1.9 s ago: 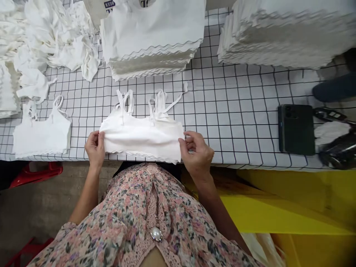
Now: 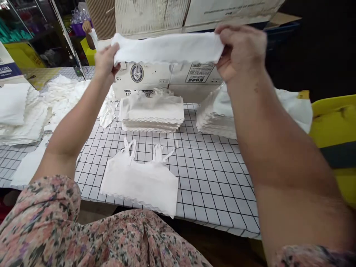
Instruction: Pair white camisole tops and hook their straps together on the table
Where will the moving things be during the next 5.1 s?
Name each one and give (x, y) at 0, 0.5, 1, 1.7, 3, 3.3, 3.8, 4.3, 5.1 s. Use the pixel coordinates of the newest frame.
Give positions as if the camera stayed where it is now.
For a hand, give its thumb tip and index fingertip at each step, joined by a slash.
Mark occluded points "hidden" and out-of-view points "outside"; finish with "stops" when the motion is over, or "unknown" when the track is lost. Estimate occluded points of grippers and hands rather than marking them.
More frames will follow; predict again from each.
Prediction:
white camisole top: (167, 48) (153, 103) (152, 108) (154, 110) (155, 108) (159, 109) stops
left hand: (114, 50)/(117, 53) (127, 102)/(123, 102) (125, 109)/(121, 104) (166, 90)/(160, 89) (142, 119)/(139, 103) (137, 125)/(135, 108) (158, 160)/(162, 159) (166, 160)/(165, 160) (163, 160)/(163, 162)

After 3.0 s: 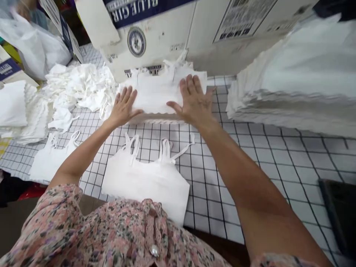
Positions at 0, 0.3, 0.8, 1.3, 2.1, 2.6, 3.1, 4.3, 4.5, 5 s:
left hand: (143, 108)/(140, 87) (137, 117)/(133, 96) (162, 160)/(167, 159) (174, 158)/(172, 158) (170, 158)/(171, 160) (182, 162)/(188, 176) (181, 174)/(187, 177) (165, 178)/(159, 177) (166, 179)/(161, 179) (165, 178)/(161, 181)
right hand: (167, 100)/(178, 79) (190, 124)/(191, 118) (186, 142)/(186, 140) (187, 150)/(180, 144) unknown

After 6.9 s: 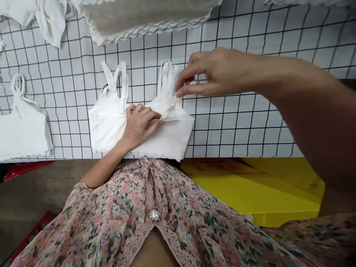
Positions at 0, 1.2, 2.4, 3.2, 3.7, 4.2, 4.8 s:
white camisole top: (142, 131) (142, 130) (133, 126) hidden hidden outside outside
left hand: (160, 120)/(159, 120) (105, 128)/(89, 115) (109, 132)/(103, 129) unknown
right hand: (171, 98)/(176, 94) (189, 140)/(194, 125) (143, 133)/(136, 119) unknown

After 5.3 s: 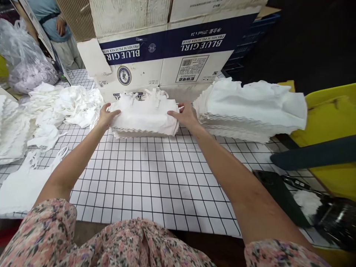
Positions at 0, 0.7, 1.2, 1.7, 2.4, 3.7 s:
white camisole top: (144, 116) (144, 110) (145, 107) (142, 108) (141, 110) (145, 112)
large bunch of white camisoles: (75, 105) (75, 105) (75, 105) (75, 105) (75, 105) (87, 130)
left hand: (120, 112)/(111, 104) (120, 108)/(110, 98) (117, 107)/(109, 96) (133, 112)/(131, 100) (122, 111)/(119, 103) (93, 143)/(88, 135)
right hand: (168, 114)/(175, 109) (173, 97)/(172, 97) (171, 99)/(171, 97) (147, 107)/(150, 97) (157, 105)/(160, 94) (162, 182)/(157, 177)

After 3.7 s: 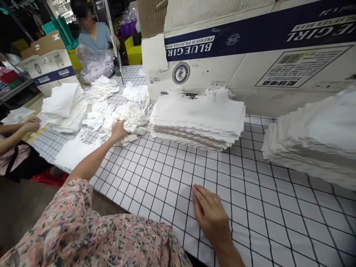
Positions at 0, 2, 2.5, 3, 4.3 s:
large bunch of white camisoles: (127, 119) (309, 222) (309, 222) (309, 222) (313, 193)
small bunch of white camisoles: (96, 117) (105, 110) (143, 100) hidden outside
left hand: (129, 133)/(126, 124) (116, 115)/(104, 110) (141, 112)/(139, 104) unknown

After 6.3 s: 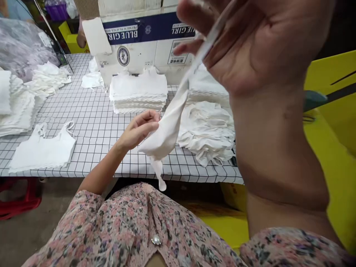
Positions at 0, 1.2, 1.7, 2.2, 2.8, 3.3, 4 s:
white camisole top: (166, 132) (146, 150) (146, 150) (156, 148) (164, 151) (164, 158) (158, 148)
left hand: (161, 124)/(161, 124) (135, 157)/(132, 156) (131, 148)/(128, 151) (145, 138)/(151, 138) (160, 151)/(155, 150) (153, 158)/(150, 163) (153, 129)/(158, 139)
right hand: outside (161, 145)/(163, 148) (158, 148)/(160, 149) (162, 138)/(153, 141) (177, 146)/(177, 148) (181, 159)/(176, 160) (182, 126)/(179, 135)

